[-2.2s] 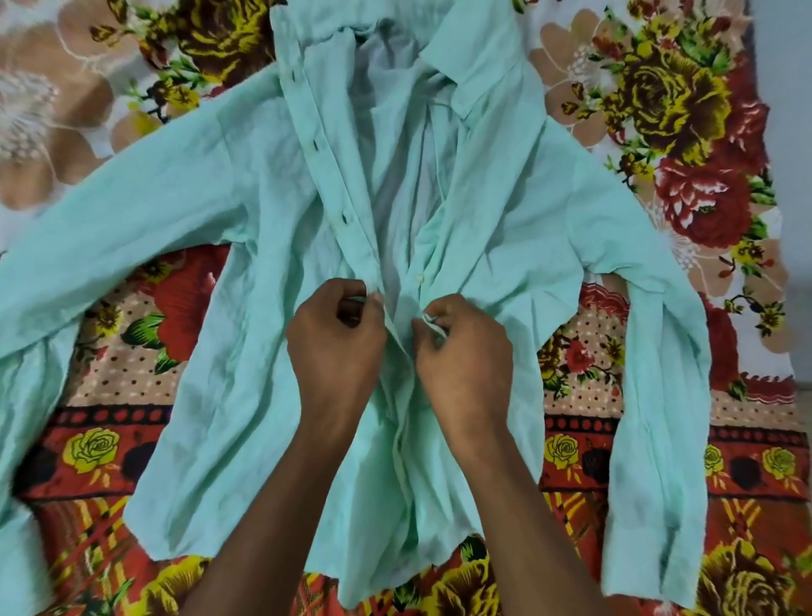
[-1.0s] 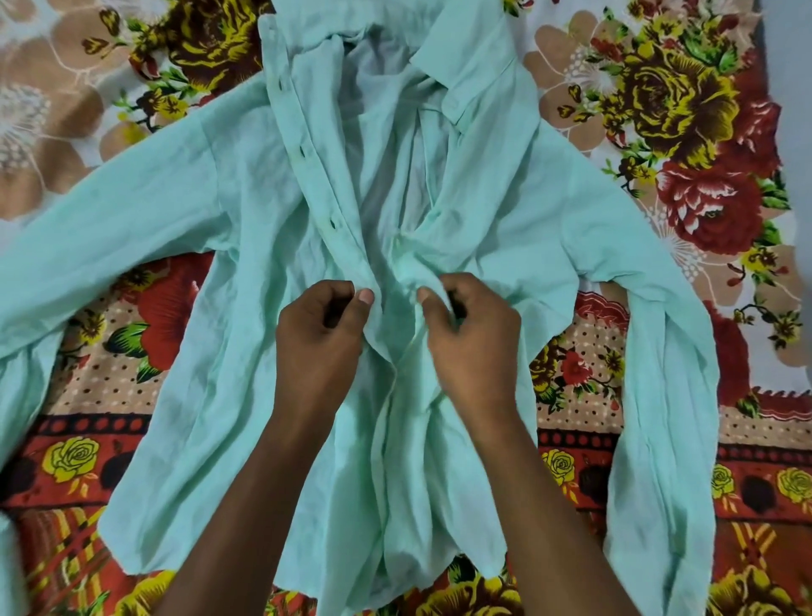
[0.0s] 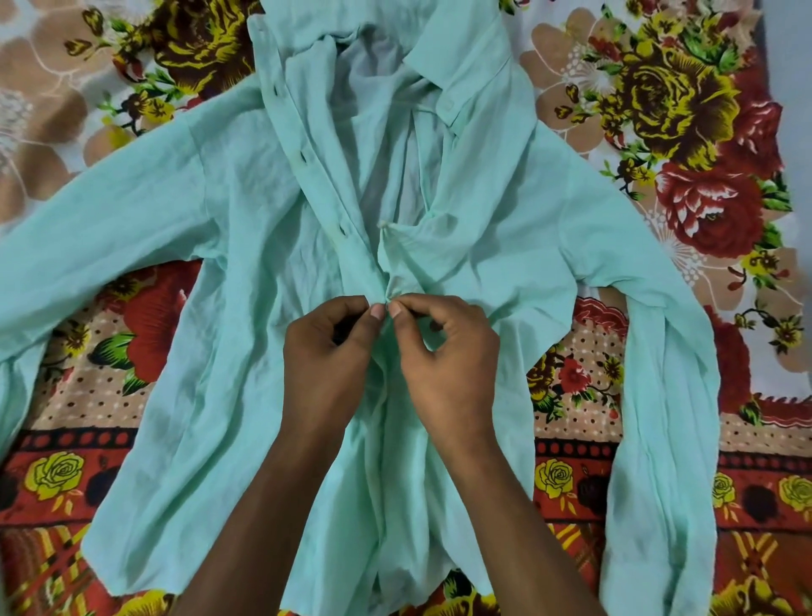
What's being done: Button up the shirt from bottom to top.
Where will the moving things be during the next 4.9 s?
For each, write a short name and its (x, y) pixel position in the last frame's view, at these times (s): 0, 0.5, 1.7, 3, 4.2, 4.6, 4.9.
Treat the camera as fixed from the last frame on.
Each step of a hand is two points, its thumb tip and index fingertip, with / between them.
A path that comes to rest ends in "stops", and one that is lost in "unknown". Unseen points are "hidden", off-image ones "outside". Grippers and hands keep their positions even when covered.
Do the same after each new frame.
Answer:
mint green button-up shirt: (384, 330) (377, 335) (364, 333) (361, 317) (365, 319) (359, 323) (369, 318)
left hand: (375, 306)/(382, 310) (373, 310)/(372, 311) (333, 230)/(318, 227) (349, 192)/(354, 222) (345, 227)/(348, 217) (353, 222)/(356, 220) (348, 177)/(342, 221)
right hand: (400, 304)/(396, 300) (392, 302)/(381, 300) (371, 221)/(375, 228) (374, 207)/(369, 210) (376, 200)/(372, 203) (380, 208)/(371, 210) (417, 194)/(412, 178)

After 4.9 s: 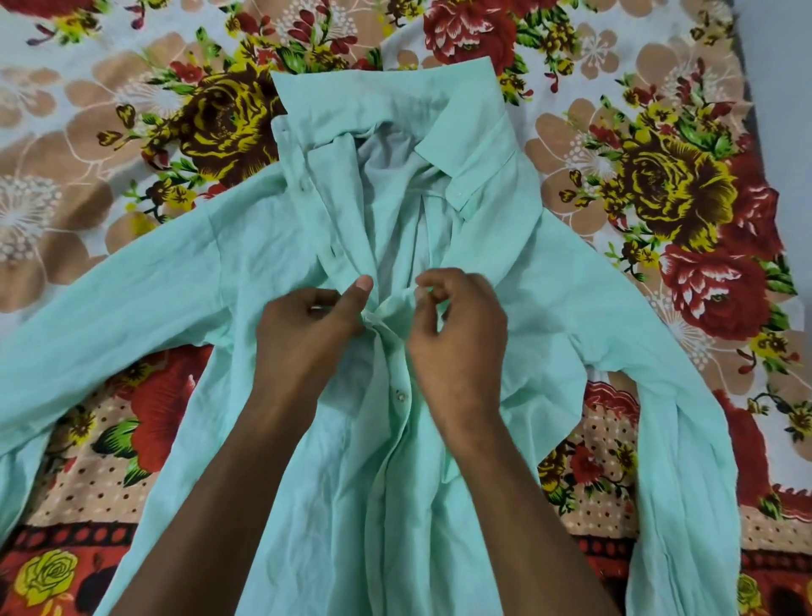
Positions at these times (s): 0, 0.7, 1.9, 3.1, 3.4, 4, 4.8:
mint green button-up shirt: (378, 413) (400, 401) (397, 388) (396, 364) (396, 362) stops
left hand: (361, 273)/(354, 310) (364, 262)/(349, 299) (358, 255)/(346, 246) (379, 235)/(385, 233) (373, 231)/(381, 228) (379, 236)/(382, 238) (372, 174)/(360, 219)
right hand: (429, 289)/(424, 273) (455, 292)/(420, 267) (412, 258)/(411, 255) (396, 224)/(397, 219) (401, 222)/(396, 212) (394, 228)/(389, 221) (435, 200)/(438, 195)

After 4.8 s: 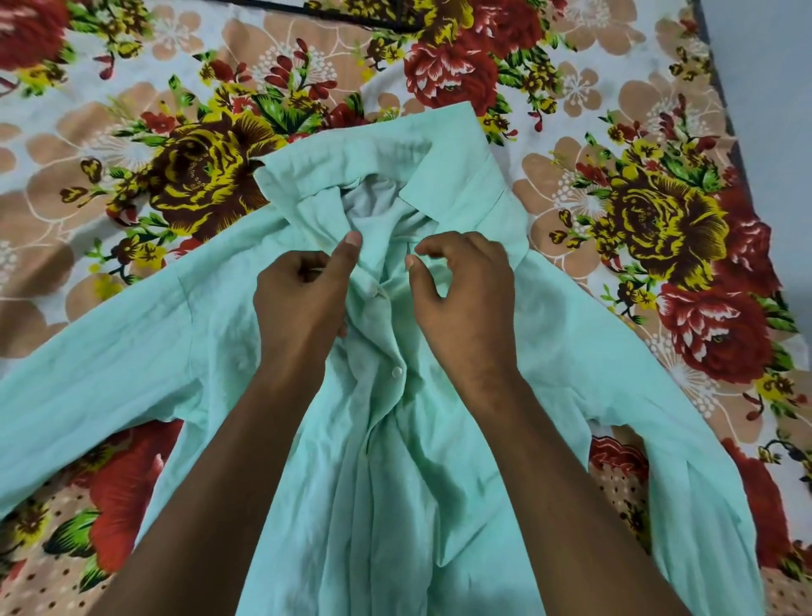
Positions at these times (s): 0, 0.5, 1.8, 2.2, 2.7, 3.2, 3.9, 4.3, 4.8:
mint green button-up shirt: (387, 425) (395, 410) (399, 399) (396, 391) (401, 396) (402, 389) (399, 400) (400, 404) (401, 408)
left hand: (352, 230)/(342, 273) (345, 212)/(345, 221) (365, 241)/(370, 253) (359, 240)/(369, 252) (360, 235)/(367, 251) (379, 194)/(381, 220) (389, 215)/(391, 235) (385, 231)/(397, 228) (396, 236)/(390, 237)
right hand: (420, 254)/(423, 248) (470, 253)/(469, 245) (423, 210)/(462, 199) (449, 146)/(445, 155) (396, 208)/(420, 191) (404, 227)/(419, 235) (421, 212)/(415, 211) (414, 219)/(408, 218) (409, 225)/(403, 220)

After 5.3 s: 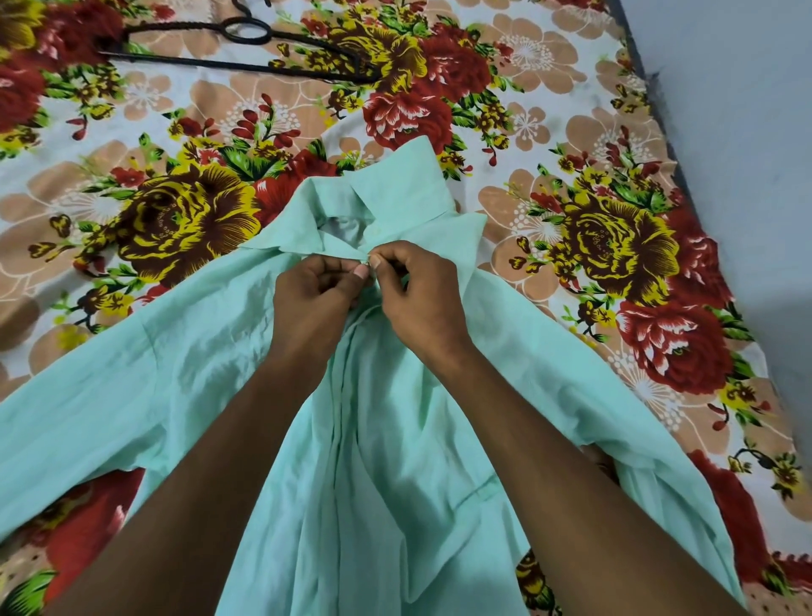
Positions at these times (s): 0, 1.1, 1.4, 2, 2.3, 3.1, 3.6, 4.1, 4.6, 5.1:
mint green button-up shirt: (370, 451) (379, 453) (367, 465) (284, 547) outside outside outside outside outside outside
left hand: (360, 271)/(359, 271) (369, 282)/(370, 280) (342, 285)/(337, 291) outside outside outside outside outside outside outside
right hand: (383, 259)/(374, 262) (384, 269)/(381, 275) (379, 282)/(379, 259) outside outside outside outside outside outside outside

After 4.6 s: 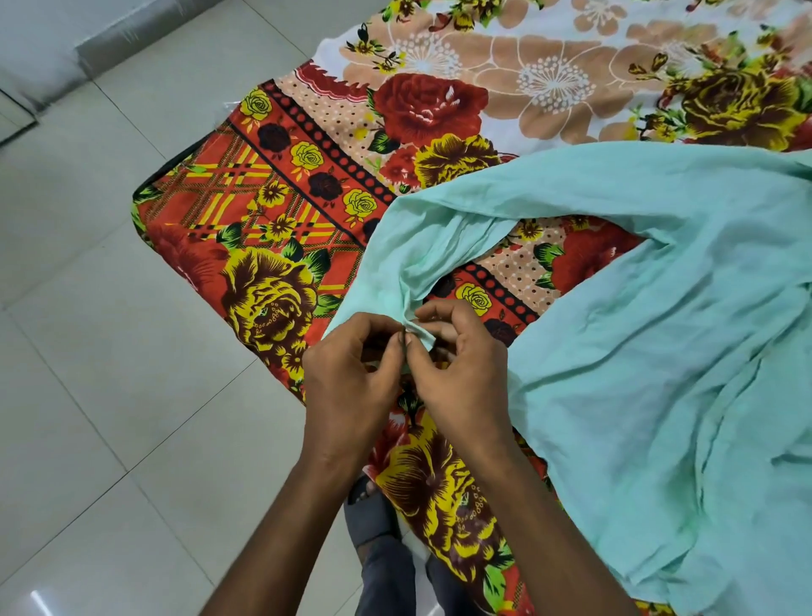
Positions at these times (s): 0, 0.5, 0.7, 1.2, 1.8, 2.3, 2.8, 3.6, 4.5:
mint green button-up shirt: (717, 362) (713, 368) (716, 375) (705, 367) (709, 374) (775, 383) (775, 383) (809, 517) outside
left hand: (399, 335)/(401, 327) (386, 337)/(396, 330) (391, 334)/(396, 331) (389, 340)/(395, 340) (393, 342)/(375, 323) (566, 344)/(580, 289) outside outside outside
right hand: (406, 333)/(418, 313) (405, 335)/(419, 328) (401, 335)/(424, 332) (409, 336)/(441, 348) (401, 326)/(432, 331) (630, 331)/(640, 303) outside outside outside

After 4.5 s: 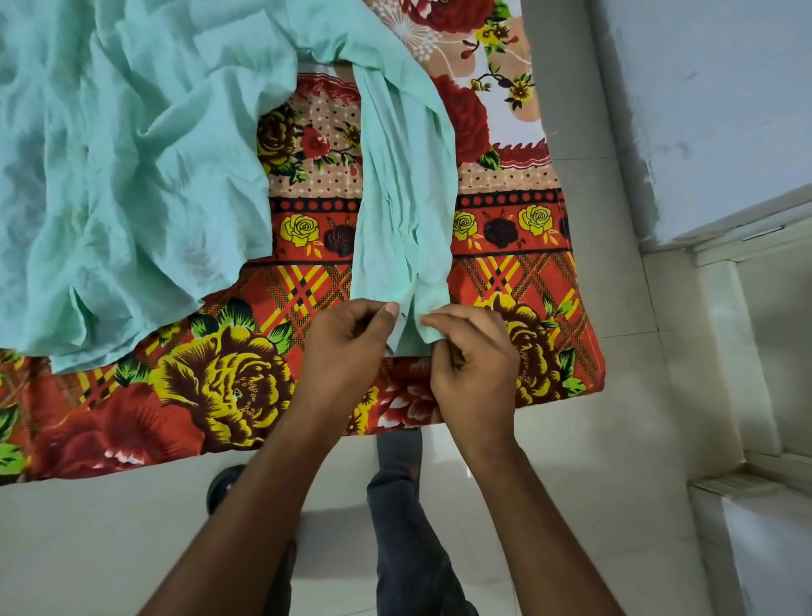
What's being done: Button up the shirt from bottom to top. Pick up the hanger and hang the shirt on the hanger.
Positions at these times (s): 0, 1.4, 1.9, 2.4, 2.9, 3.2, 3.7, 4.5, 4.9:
mint green button-up shirt: (114, 140) (135, 178) (141, 181) (140, 188) (142, 197) (130, 175) (215, 149) stops
left hand: (389, 304)/(403, 315) (405, 323)/(403, 309) (398, 324)/(400, 309) (406, 311)/(403, 300) (421, 293)/(405, 311) (413, 280)/(398, 308) (115, 28)/(90, 22) outside outside
right hand: (451, 333)/(436, 315) (438, 319)/(417, 287) (428, 316)/(425, 306) (425, 319)/(424, 308) (431, 321)/(431, 319) (428, 310)/(424, 278) (196, 94)/(215, 69) outside outside

